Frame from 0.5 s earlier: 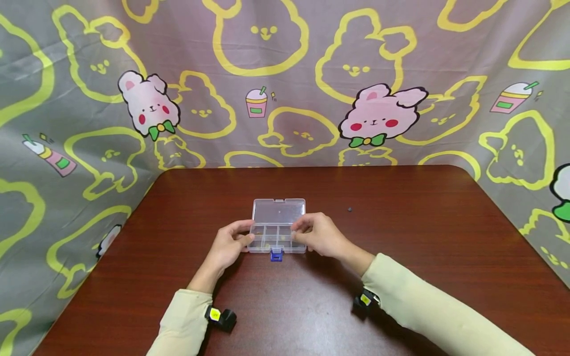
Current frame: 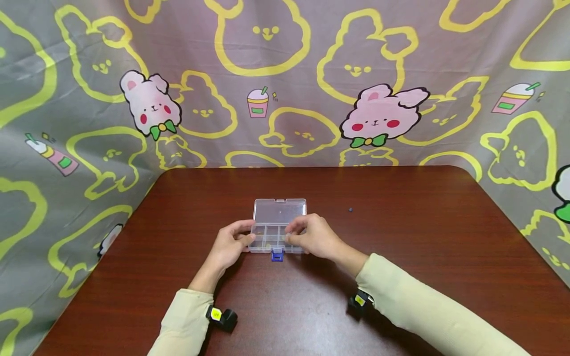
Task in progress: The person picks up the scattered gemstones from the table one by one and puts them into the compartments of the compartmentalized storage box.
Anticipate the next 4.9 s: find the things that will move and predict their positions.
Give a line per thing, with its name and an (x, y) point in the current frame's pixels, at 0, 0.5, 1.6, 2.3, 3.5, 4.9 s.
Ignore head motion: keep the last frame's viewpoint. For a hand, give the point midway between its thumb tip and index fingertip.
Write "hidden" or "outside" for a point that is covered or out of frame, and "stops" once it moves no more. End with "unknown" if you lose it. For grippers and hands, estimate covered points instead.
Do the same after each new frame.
right hand: (285, 239) (283, 238) (334, 216) (357, 205) (350, 211) (350, 214)

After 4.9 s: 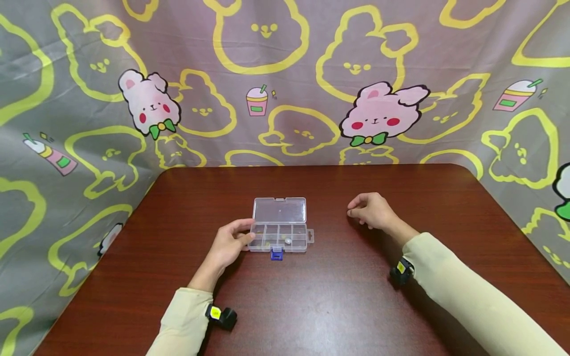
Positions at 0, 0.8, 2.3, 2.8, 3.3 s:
small blue gemstone: (347, 214) (336, 221) hidden hidden hidden
right hand: (349, 212) (337, 221) (299, 240) (306, 236) (332, 236)

